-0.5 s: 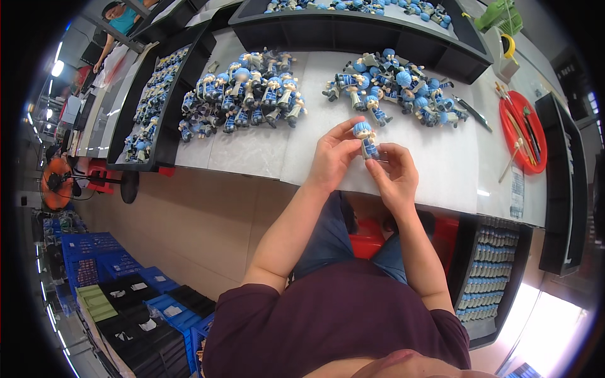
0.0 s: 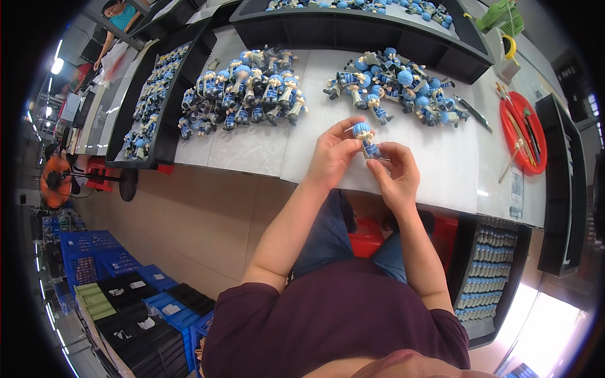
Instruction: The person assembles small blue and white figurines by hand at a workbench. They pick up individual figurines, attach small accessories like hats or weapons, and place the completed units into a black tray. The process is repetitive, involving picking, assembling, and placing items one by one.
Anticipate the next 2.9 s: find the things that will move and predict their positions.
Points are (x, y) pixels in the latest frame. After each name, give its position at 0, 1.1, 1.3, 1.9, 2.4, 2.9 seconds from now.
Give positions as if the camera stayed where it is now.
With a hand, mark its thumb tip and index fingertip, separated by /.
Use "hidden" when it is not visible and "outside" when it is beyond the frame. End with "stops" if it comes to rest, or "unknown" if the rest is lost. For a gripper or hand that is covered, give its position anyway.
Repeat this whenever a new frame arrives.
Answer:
left hand: (357, 142)/(362, 119) (358, 141)/(363, 118) (359, 142)/(363, 118) (361, 142)/(364, 119) (357, 145)/(364, 117) (377, 155)/(370, 119)

